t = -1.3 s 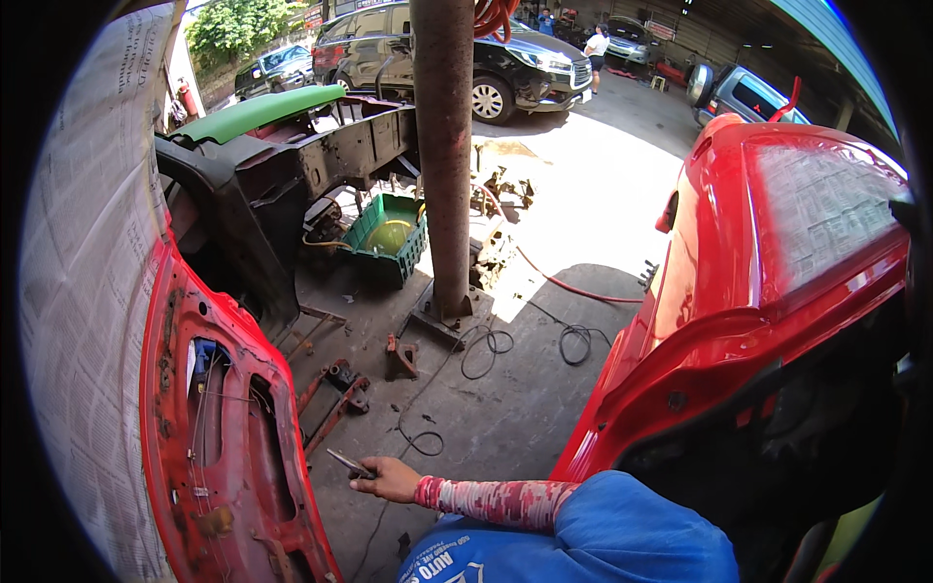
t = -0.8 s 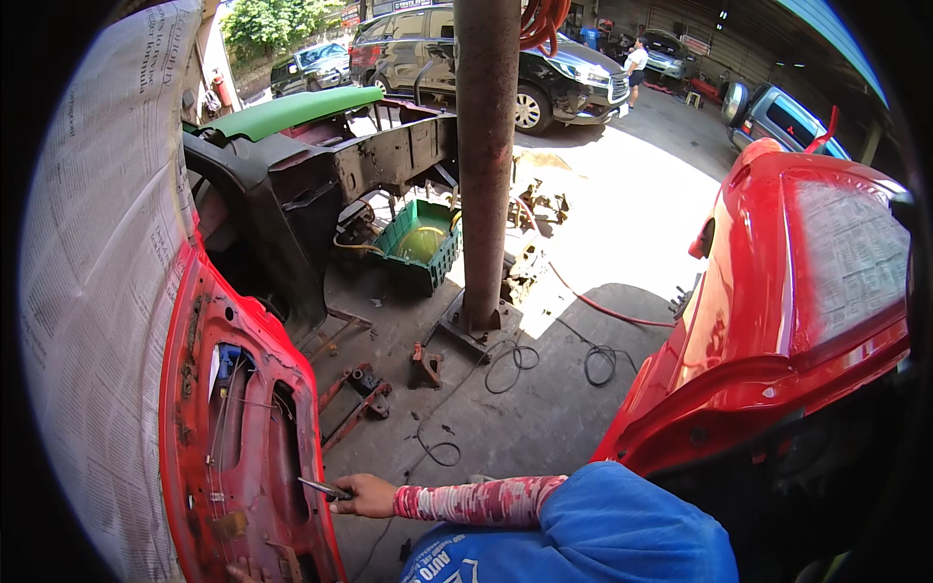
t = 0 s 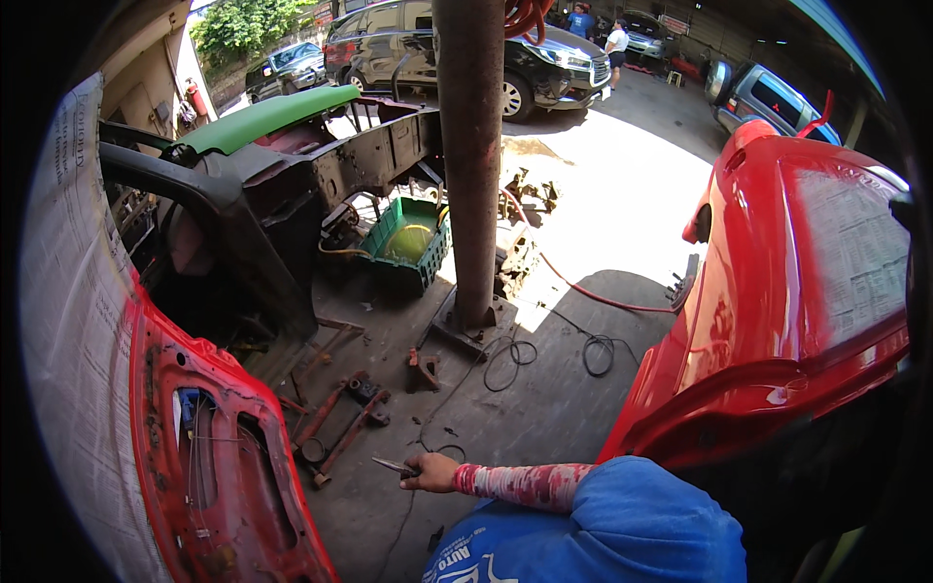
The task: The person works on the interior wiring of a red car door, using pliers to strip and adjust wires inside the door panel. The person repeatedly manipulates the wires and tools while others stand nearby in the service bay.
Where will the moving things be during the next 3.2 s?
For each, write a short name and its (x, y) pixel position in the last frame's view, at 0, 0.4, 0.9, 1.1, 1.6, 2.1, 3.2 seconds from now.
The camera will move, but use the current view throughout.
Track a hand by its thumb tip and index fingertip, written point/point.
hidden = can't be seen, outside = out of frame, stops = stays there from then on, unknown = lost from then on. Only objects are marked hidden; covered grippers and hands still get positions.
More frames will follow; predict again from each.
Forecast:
needle-nose pliers: (399, 468) (424, 480) (466, 469) (471, 468) (465, 476) (484, 469) outside
red car door with paper-masked window: (189, 437) (180, 445) (177, 454) (179, 455) (186, 456) (185, 450) outside
right hand: (404, 486)/(410, 478) (431, 498)/(433, 488) (473, 488)/(473, 479) (478, 487)/(479, 479) (476, 493)/(475, 484) (492, 488)/(491, 478) outside

